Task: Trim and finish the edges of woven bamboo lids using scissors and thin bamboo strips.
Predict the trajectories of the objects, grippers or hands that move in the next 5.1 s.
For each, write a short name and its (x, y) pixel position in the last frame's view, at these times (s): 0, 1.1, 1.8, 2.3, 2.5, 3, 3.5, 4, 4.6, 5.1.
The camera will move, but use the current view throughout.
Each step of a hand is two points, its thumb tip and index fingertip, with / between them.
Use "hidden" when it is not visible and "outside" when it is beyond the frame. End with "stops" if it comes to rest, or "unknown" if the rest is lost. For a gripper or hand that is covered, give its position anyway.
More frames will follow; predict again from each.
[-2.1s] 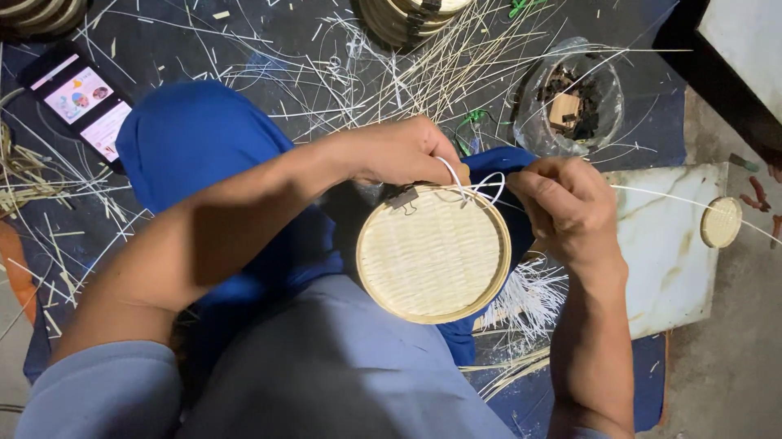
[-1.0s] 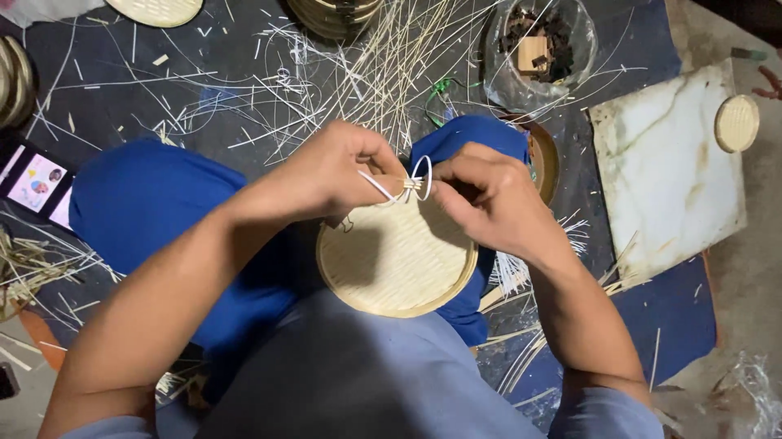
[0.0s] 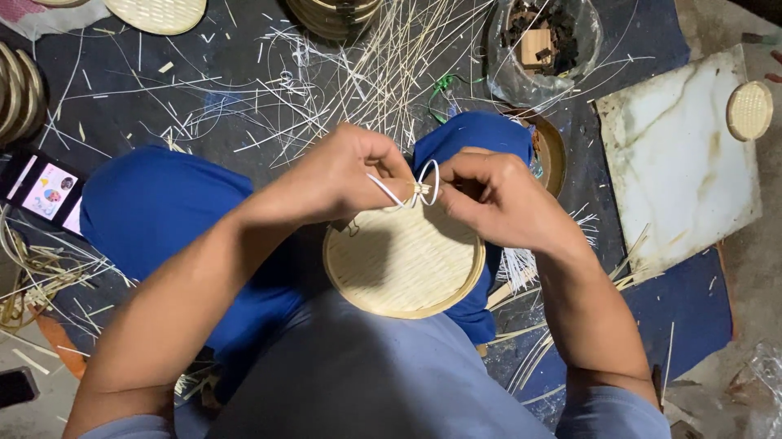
round woven bamboo lid: (404, 252) (407, 247) (377, 230) (373, 241) (368, 243) (367, 244) (369, 243) (374, 244) (377, 245) (371, 241)
thin white binding strip: (429, 177) (421, 170) (405, 201) (390, 210) (380, 204) (408, 196) (444, 193) (394, 215) (377, 202) (373, 207)
left hand: (411, 193)/(406, 190) (409, 182)/(403, 182) (379, 178)/(376, 182) (375, 191)/(373, 191) (381, 196)/(376, 189) (376, 193)/(375, 191) (374, 195)/(370, 195) (380, 199)/(378, 194) (379, 198)/(383, 184) (371, 186)/(372, 181)
right hand: (441, 196)/(435, 188) (438, 186)/(437, 182) (415, 235)/(421, 228) (408, 272)/(406, 252) (401, 242)/(392, 229) (397, 240)/(391, 227) (428, 268)/(430, 261) (408, 200)/(400, 179) (398, 191)/(397, 187) (423, 219)/(392, 189)

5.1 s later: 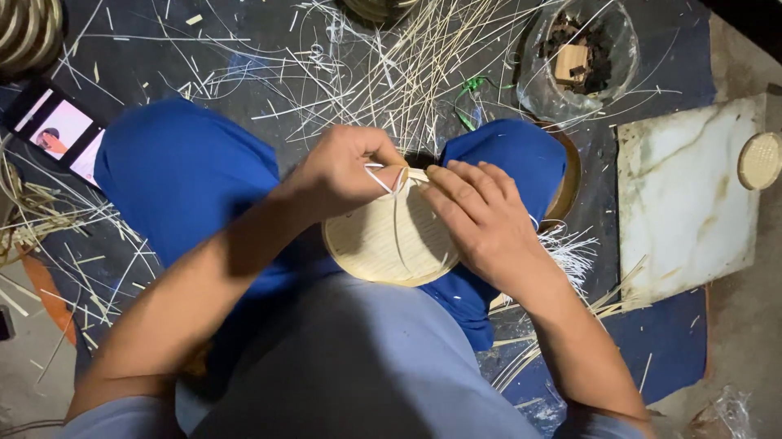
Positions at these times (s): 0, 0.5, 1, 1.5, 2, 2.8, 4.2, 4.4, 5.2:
round woven bamboo lid: (392, 232) (400, 235) (403, 231) (391, 222) (403, 226) (388, 232) (426, 240) (424, 250) (403, 226)
thin white binding strip: (400, 198) (409, 154) (428, 133) (417, 180) (404, 249) (414, 189) (556, 273) (535, 327) (547, 187)
left hand: (400, 176)/(399, 172) (407, 179)/(406, 175) (414, 178)/(410, 176) (407, 170)/(403, 170) (412, 174)/(409, 171) (403, 178)/(404, 174) (428, 215)/(434, 206) (424, 224)/(434, 209) (414, 248)/(398, 238)
right hand: (447, 217)/(424, 183) (425, 181)/(426, 165) (424, 144)/(440, 152) (399, 275)/(411, 209) (417, 356)/(431, 353) (400, 245)/(396, 229) (447, 194)/(447, 199) (447, 208)/(444, 214) (441, 236)/(431, 232)

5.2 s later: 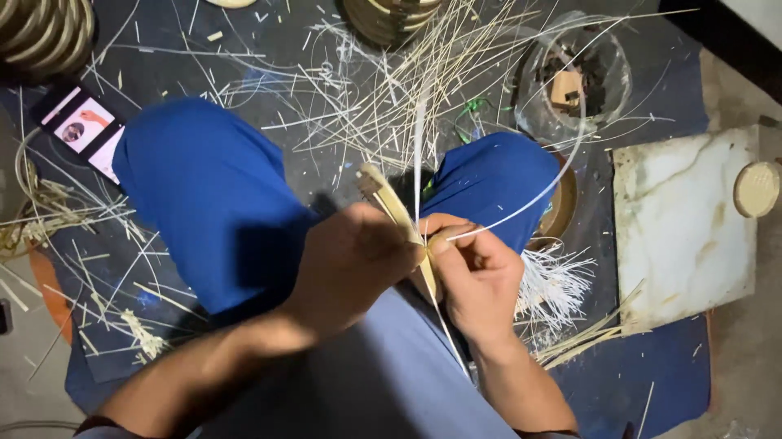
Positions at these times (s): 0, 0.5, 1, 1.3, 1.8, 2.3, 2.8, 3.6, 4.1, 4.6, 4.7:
round woven bamboo lid: (403, 232) (376, 217) (364, 219) (362, 216) (366, 181) (404, 163) (371, 127) (373, 123) (360, 131) (382, 148) (388, 146)
thin white binding strip: (538, 195) (463, 180) (438, 181) (431, 175) (423, 154) (423, 215) (480, 231) (401, 187) (401, 214) (430, 252) (427, 246)
left hand: (413, 251)/(398, 242) (384, 229)/(369, 227) (373, 235)/(365, 226) (365, 233)/(365, 239) (371, 207)/(363, 207) (397, 193)/(391, 188) (364, 165)/(356, 159) (385, 193)/(380, 189) (351, 172)/(346, 168) (357, 185)/(351, 177) (369, 187)/(360, 181)
right hand: (439, 242)/(430, 238) (402, 224)/(393, 226) (387, 224)/(380, 226) (384, 221)/(374, 219) (400, 232)/(396, 227) (431, 241)/(431, 229) (622, 273)/(631, 266) (410, 173)/(409, 184) (429, 240)/(434, 231) (476, 304)/(479, 302) (461, 293)/(465, 273)

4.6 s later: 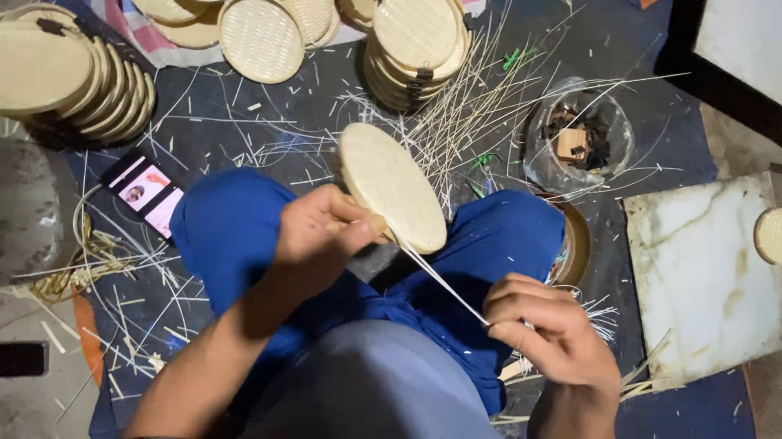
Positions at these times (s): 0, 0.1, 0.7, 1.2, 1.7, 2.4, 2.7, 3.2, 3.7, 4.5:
round woven bamboo lid: (393, 188) (399, 186) (405, 208) (395, 229) (399, 245) (417, 259) (432, 259) (423, 281) (418, 277) (413, 283)
thin white binding strip: (442, 280) (439, 275) (508, 288) (516, 296) (447, 337) (572, 255) (579, 113) (570, 153) (545, 159) (533, 161)
left hand: (372, 222)/(366, 216) (383, 224)/(375, 219) (392, 230)/(385, 230) (395, 240)/(400, 233) (394, 233)/(395, 220) (382, 212)/(400, 174) (383, 223)/(404, 193) (401, 228)/(420, 221) (397, 252)/(413, 232) (386, 265)/(401, 239)
right hand: (488, 329)/(492, 327) (473, 318)/(476, 299) (415, 275)/(413, 261) (423, 268)/(429, 269) (422, 261)/(424, 264) (733, 290)/(747, 265) (680, 328)/(683, 290) (470, 235)/(460, 224) (423, 246)/(410, 257) (425, 249)/(410, 256)

